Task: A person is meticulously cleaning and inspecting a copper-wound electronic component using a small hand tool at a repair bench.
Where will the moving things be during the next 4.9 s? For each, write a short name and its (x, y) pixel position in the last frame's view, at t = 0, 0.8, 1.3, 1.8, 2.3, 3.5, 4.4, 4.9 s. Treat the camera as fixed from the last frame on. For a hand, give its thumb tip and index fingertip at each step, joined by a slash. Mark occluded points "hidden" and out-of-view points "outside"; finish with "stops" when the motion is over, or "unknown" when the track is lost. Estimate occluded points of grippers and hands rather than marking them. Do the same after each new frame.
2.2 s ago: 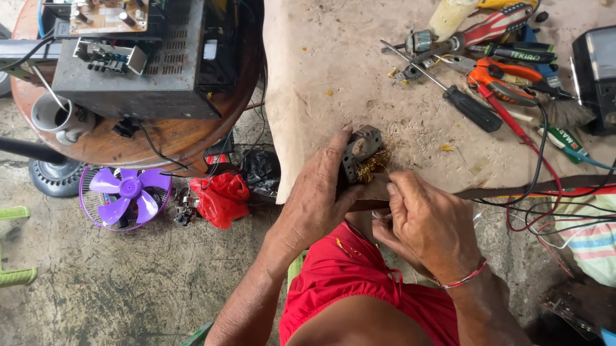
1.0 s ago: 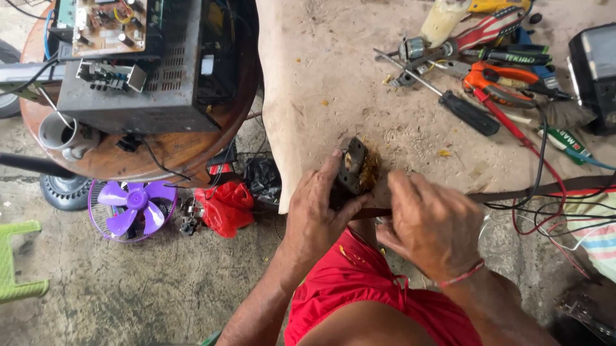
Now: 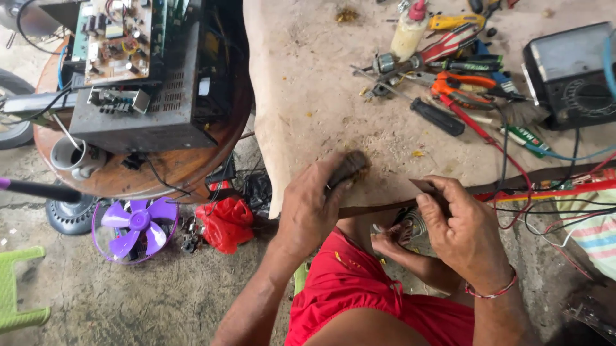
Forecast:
copper-wound motor stator: (348, 169) (334, 184) (343, 182) (346, 178) (346, 181) (358, 175) stops
snap-off cutter blade: (425, 187) hidden hidden (379, 196) (371, 189) (379, 187) (374, 190) (373, 189)
left hand: (347, 184)/(341, 154) (314, 212)/(320, 193) (353, 180)/(353, 174) (352, 179)/(351, 178) (352, 184)/(351, 180) (355, 180)/(352, 176) (350, 178)/(348, 175) (349, 179)/(348, 176)
right hand: (423, 198)/(425, 182) (358, 185)/(357, 177) (396, 181)/(394, 162) (379, 213)/(378, 205) (373, 204)/(379, 211) (381, 208)/(394, 207) (377, 205)/(392, 212) (377, 207)/(387, 207)

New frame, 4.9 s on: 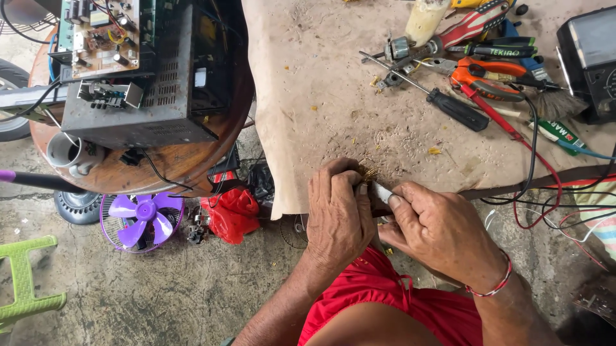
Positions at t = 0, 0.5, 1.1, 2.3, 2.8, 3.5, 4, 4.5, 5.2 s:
copper-wound motor stator: (364, 179) (367, 182) (362, 181) (370, 180) (372, 176) (364, 180) (359, 187) (349, 187) (346, 177)
snap-off cutter blade: (383, 193) (379, 183) (387, 181) (395, 190) (405, 169) (419, 140) (434, 157) stops
left hand: (358, 186)/(357, 182) (358, 185)/(357, 181) (361, 187)/(360, 185) (373, 180)/(369, 174) (371, 181)/(369, 179) (362, 180)/(358, 179) (354, 182)/(352, 180) (380, 210)/(342, 162) (325, 160)/(332, 159)
right hand: (388, 213)/(399, 213) (381, 192)/(395, 204) (391, 187)/(391, 191) (399, 207)/(418, 214) (389, 181)/(390, 185) (424, 147)/(433, 148) (371, 175)/(369, 159) (380, 171)/(379, 171) (362, 201)/(366, 200)

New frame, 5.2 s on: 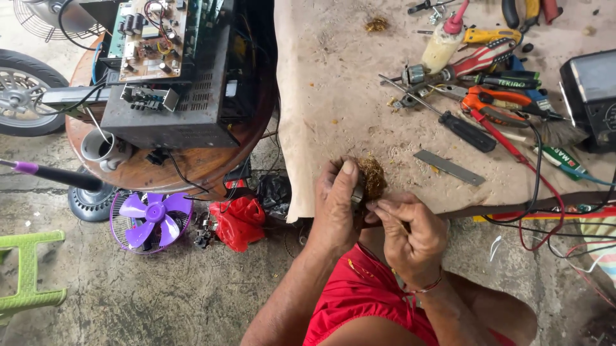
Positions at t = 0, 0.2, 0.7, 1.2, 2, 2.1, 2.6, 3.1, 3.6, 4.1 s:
thin copper wire strand: hidden hidden hidden hidden hidden hidden hidden (432, 149) (615, 89) (591, 56)
left hand: (350, 164)/(353, 167) (337, 169)/(350, 164) (322, 188)/(337, 158) (344, 203)/(337, 163) (374, 190)/(345, 163) (363, 188)/(347, 165) (391, 196)/(351, 154) (395, 190)/(350, 150) (395, 196)/(353, 153) (352, 196)/(343, 169)
right hand: (379, 206)/(383, 205) (381, 204)/(384, 200) (379, 196)/(380, 191) (384, 193)/(384, 195) (376, 194)/(378, 181) (373, 194)/(372, 185) (407, 170)/(401, 171) (426, 151)/(422, 152) (585, 102)/(603, 98) (567, 75)/(578, 72)

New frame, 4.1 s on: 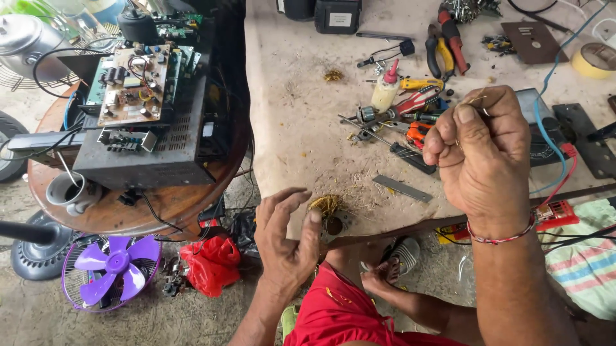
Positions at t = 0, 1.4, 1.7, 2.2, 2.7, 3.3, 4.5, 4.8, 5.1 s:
thin copper wire strand: (472, 100) (376, 115) (326, 120) (338, 114) (341, 104) (342, 76) (355, 134) (360, 147) hidden
left hand: (321, 213)/(312, 192) (343, 129)/(344, 133) (330, 127)/(333, 130) (329, 113)/(333, 115) (343, 102)/(345, 103) (341, 68)/(345, 65) (342, 131)/(355, 151) (354, 146)/(354, 147) (319, 93)/(317, 94)
right hand: (460, 112)/(466, 110) (426, 104)/(415, 91) (368, 114)/(350, 100) (347, 111)/(356, 111) (344, 101)/(343, 98) (346, 87)/(339, 47) (361, 139)/(360, 139) (370, 149)/(361, 161) (389, 150)/(398, 106)

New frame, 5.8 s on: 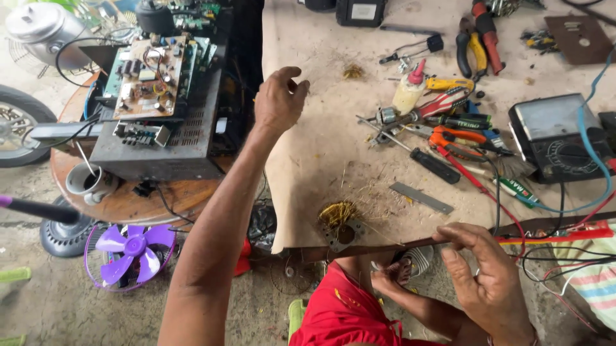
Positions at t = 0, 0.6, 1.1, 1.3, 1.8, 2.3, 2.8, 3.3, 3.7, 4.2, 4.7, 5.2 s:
copper-wound motor stator: (340, 224) (338, 224) (346, 225) (346, 227) (342, 218) (355, 194) (358, 203) (367, 209) (362, 204) (353, 196) (353, 195) (351, 188)
left hand: (306, 82)/(300, 72) (359, 259)/(320, 200) (358, 254)/(333, 202) (359, 254)/(337, 202) (352, 244)/(332, 196) (330, 188)/(354, 184) (376, 223)/(356, 194) (361, 196)/(377, 195) (338, 194)/(370, 193) (321, 185)/(362, 196) (322, 193)/(353, 195) (351, 205)/(337, 166)
right hand: (448, 253)/(442, 231) (365, 231)/(354, 222) (370, 213)/(359, 214) (375, 212)/(368, 218) (385, 202)/(379, 179) (393, 209)/(392, 193) (380, 206)/(385, 205) (395, 220)/(395, 220) (390, 228)/(389, 228) (421, 229)/(413, 230) (437, 206)/(436, 208) (467, 204)/(461, 204)

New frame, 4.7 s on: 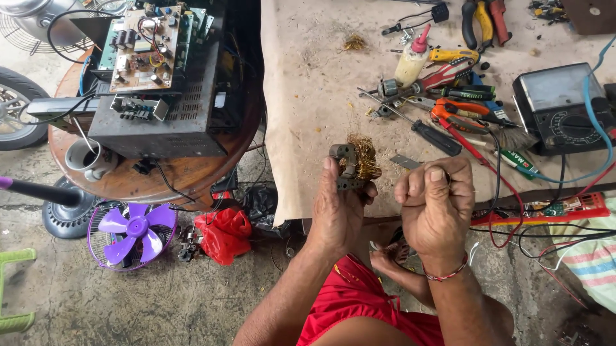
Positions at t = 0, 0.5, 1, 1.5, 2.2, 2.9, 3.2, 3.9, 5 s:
copper-wound motor stator: (354, 164) (353, 156) (368, 167) (359, 164) stops
snap-off cutter blade: (407, 163) (407, 163) (407, 163) (407, 163) (407, 163) (407, 163) (418, 162) (417, 159) (428, 159)
left hand: (324, 162)/(354, 165) (353, 170)/(338, 136) (375, 192)/(358, 137) (353, 176)/(343, 140) (351, 177)/(346, 151) (343, 178)/(346, 148) (362, 175)/(354, 146) (363, 165)/(360, 158) (411, 282)/(424, 275)
right hand: (439, 170)/(437, 172) (468, 167)/(462, 169) (383, 173)/(389, 146) (378, 169)/(376, 159) (384, 172)/(386, 170) (453, 173)/(454, 169) (435, 183)/(439, 168) (438, 175)/(441, 172) (299, 338)/(287, 342)

